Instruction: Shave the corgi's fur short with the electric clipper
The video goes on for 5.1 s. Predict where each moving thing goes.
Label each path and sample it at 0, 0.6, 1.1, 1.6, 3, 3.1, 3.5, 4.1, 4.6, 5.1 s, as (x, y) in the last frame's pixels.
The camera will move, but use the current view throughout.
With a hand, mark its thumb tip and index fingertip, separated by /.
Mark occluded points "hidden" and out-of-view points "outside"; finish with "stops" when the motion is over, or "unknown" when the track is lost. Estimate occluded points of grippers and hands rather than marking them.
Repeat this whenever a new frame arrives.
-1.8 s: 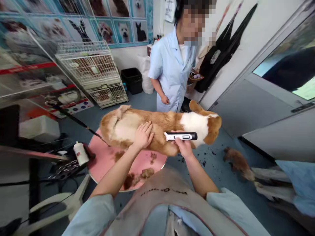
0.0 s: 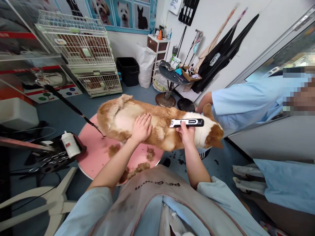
black and white electric clipper: (187, 123) (187, 123) (177, 122) (189, 132) (194, 129) (188, 127) (179, 122) (167, 119) (157, 114) (176, 112)
left hand: (151, 125)/(152, 116) (151, 125)/(152, 116) (150, 126)/(151, 116) (150, 123)/(150, 115) (148, 124)/(149, 116) (148, 124)/(149, 116) (146, 125)/(148, 116) (144, 126)/(142, 115) (141, 132)/(133, 120) (164, 141)/(167, 133)
right hand: (181, 121)/(183, 122) (182, 119)/(184, 122) (172, 120)/(174, 119) (185, 130)/(188, 129) (187, 126)/(192, 125) (186, 124)/(190, 123) (176, 120)/(179, 119) (163, 116)/(166, 115) (153, 109)/(155, 111) (172, 110)/(176, 108)

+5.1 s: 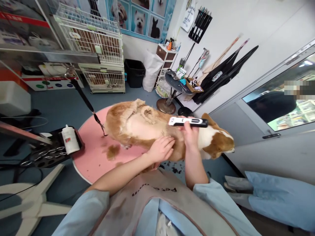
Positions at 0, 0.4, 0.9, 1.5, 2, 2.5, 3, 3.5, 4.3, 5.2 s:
black and white electric clipper: (188, 122) (198, 128) (205, 127) (193, 127) (190, 125) (177, 117) (188, 127) (187, 132) (192, 136) (189, 146)
left hand: (172, 148)/(175, 141) (184, 154)/(186, 142) (184, 152)/(185, 141) (183, 151)/(184, 142) (179, 147)/(179, 137) (177, 147)/(177, 137) (178, 150)/(179, 139) (178, 152)/(179, 145) (179, 155)/(180, 150) (171, 130)/(171, 125)
right hand: (185, 119)/(187, 117) (195, 124)/(195, 125) (202, 126)/(203, 124) (193, 124)/(192, 124) (189, 121)/(188, 122) (177, 113)/(176, 115) (189, 127)/(190, 124) (186, 131)/(187, 128) (192, 136)/(192, 132) (185, 148)/(188, 143)

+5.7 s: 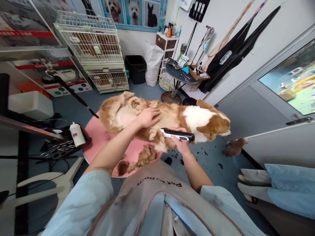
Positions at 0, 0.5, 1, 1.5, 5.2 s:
black and white electric clipper: (178, 134) (175, 135) (171, 134) (169, 133) hidden
left hand: (160, 118)/(161, 114) (156, 120)/(155, 110) (155, 119)/(155, 110) (154, 119)/(155, 108) (145, 117)/(147, 104)
right hand: (172, 136)/(177, 132) (168, 136)/(173, 131) (165, 135)/(170, 131) (161, 135)/(165, 130) unknown

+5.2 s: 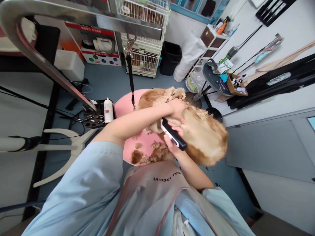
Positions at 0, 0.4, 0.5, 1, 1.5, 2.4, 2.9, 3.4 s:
black and white electric clipper: hidden hidden (201, 154) (219, 161) (219, 162) (209, 154) (205, 148) (198, 148)
left hand: (184, 123)/(188, 109) (181, 123)/(185, 106) (184, 123)/(190, 108) (207, 135)/(204, 119) (203, 137)/(202, 116) (201, 133)/(201, 113) (203, 132)/(202, 113) (206, 131)/(202, 114)

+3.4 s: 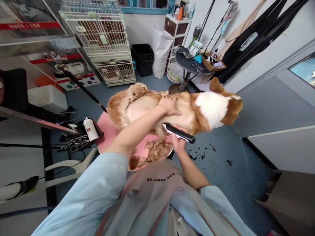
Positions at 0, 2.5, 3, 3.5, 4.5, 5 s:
black and white electric clipper: (179, 133) (159, 120) (172, 111) (170, 89) (175, 96) (177, 100)
left hand: (183, 115)/(176, 100) (157, 103)/(147, 90) (154, 107)/(146, 97) (157, 106)/(150, 100) (154, 106)/(147, 100) (159, 105)/(151, 98)
right hand: (169, 136)/(175, 131) (152, 124)/(155, 119) (171, 112)/(170, 111) (167, 92)/(170, 91) unknown

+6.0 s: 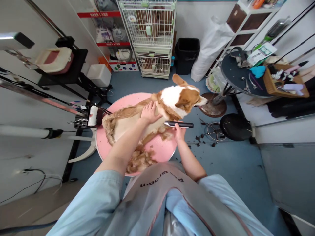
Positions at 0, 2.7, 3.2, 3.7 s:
black and white electric clipper: (179, 125) (155, 139) (169, 134) (165, 134)
right hand: (174, 124)/(176, 123) (152, 139)/(155, 136) (164, 134)/(168, 131) (161, 135)/(164, 132)

